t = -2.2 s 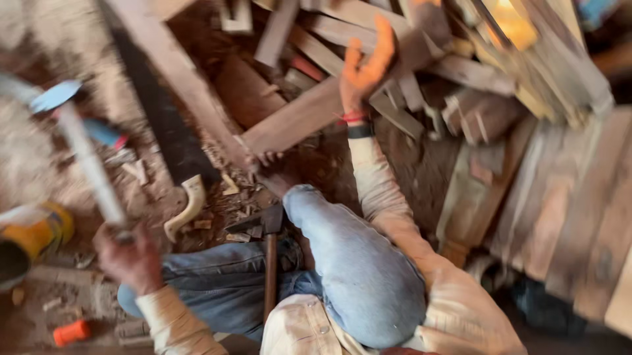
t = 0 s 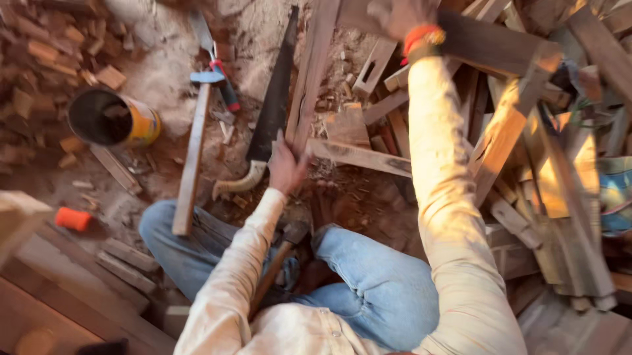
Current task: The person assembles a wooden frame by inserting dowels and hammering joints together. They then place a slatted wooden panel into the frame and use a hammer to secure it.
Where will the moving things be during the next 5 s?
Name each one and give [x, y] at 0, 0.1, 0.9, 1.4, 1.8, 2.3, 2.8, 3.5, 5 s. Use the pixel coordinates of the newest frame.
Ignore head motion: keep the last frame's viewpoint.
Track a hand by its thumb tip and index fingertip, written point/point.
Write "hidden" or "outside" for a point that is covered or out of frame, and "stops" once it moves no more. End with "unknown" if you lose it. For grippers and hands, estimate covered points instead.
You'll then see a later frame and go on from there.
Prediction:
hammer with square wooden handle: [195, 148] [195, 148] [195, 148] [195, 148] [195, 148] [195, 148] [195, 148] [195, 134] [297, 175]
rectangular wooden frame: [390, 163] [389, 163] [399, 141] [405, 140] [413, 143] stops
small wooden dowel: hidden hidden hidden hidden hidden hidden [301, 173] [333, 135] [331, 137]
left hand: [315, 147]/[278, 123] [316, 159]/[279, 128] [318, 154]/[310, 131] [111, 119]/[110, 118] [117, 102]/[114, 102] [113, 112]/[108, 104] [266, 172]/[261, 169] [194, 172]/[173, 145] [289, 216]/[280, 197]
right hand: [374, 16]/[387, 5] [365, 33]/[381, 16] [396, 157]/[416, 139] [398, 154]/[404, 133] [392, 153]/[403, 135] [394, 152]/[401, 126] [296, 178]/[291, 165] [319, 130]/[320, 127] [332, 127]/[327, 128]

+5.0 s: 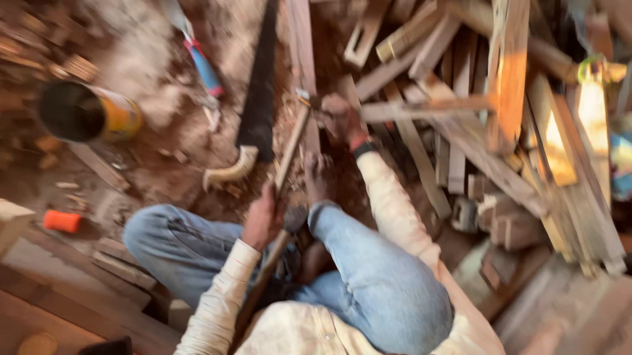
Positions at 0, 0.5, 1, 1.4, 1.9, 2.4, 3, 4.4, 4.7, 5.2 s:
hammer with square wooden handle: [289, 156] [287, 154] [287, 156] [63, 271] [115, 83] [274, 114] [278, 126] [65, 155] [281, 174] [62, 309]
left hand: [285, 199]/[274, 181] [281, 194]/[270, 175] [285, 205]/[273, 177] [242, 192]/[221, 185] [237, 192]/[221, 172] [269, 195]/[259, 183] [271, 202]/[265, 190] [236, 196]/[226, 182] [277, 213]/[268, 208] [249, 195]/[251, 187]
right hand: [321, 102]/[316, 104] [308, 109]/[309, 106] [338, 102]/[345, 104] [340, 98]/[349, 111] [343, 96]/[348, 103] [341, 96]/[349, 101] [337, 98]/[348, 101] stops

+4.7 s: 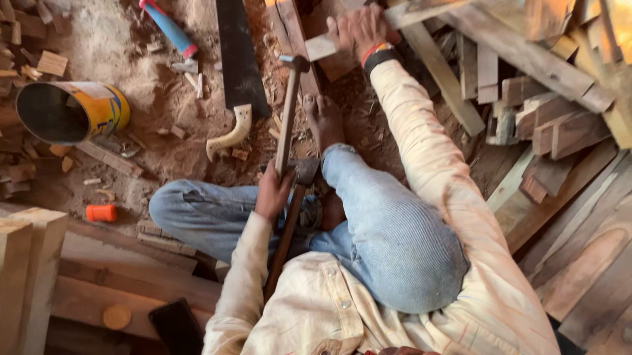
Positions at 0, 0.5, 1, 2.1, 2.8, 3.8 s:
hammer with square wooden handle: [286, 123] [110, 290] [162, 70] [212, 147] [219, 148] [219, 148]
left hand: [290, 165]/[280, 162] [249, 156]/[249, 147] [262, 160]/[255, 159] [217, 162]/[196, 158] [94, 90]/[85, 81] [127, 70]/[130, 53]

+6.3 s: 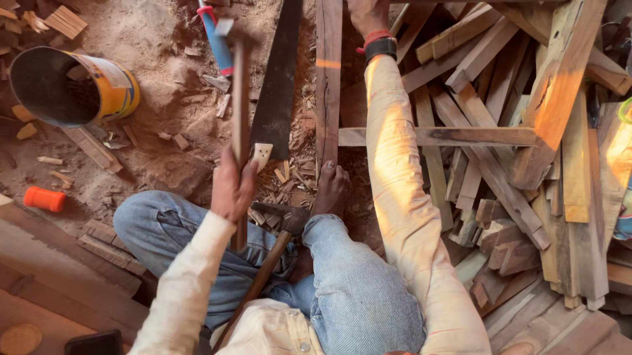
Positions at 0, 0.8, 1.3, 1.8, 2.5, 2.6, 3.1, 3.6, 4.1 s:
hammer with square wooden handle: [240, 123] [305, 43] [229, 18] [165, 24] [56, 34] [38, 36] [169, 13] outside [286, 37]
left hand: [252, 162]/[239, 141] [297, 89]/[288, 73] [276, 67]/[264, 52] [136, 7]/outside [131, 23]/[122, 5] [260, 66]/[262, 58] [99, 19]/outside [290, 68]/[274, 49] [287, 102]/[285, 91]

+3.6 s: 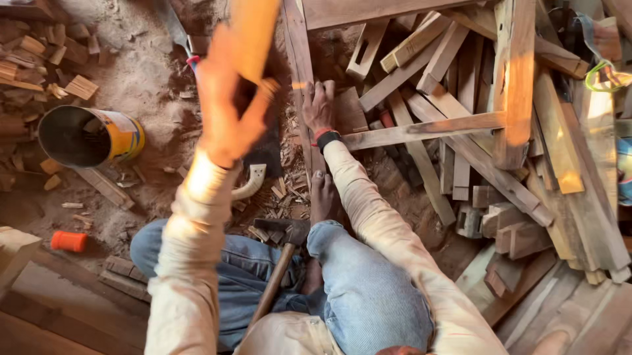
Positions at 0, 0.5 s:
hammer with square wooden handle: [255, 25] [261, 68]
left hand: [262, 88]/[245, 75] [272, 124]/[269, 114]

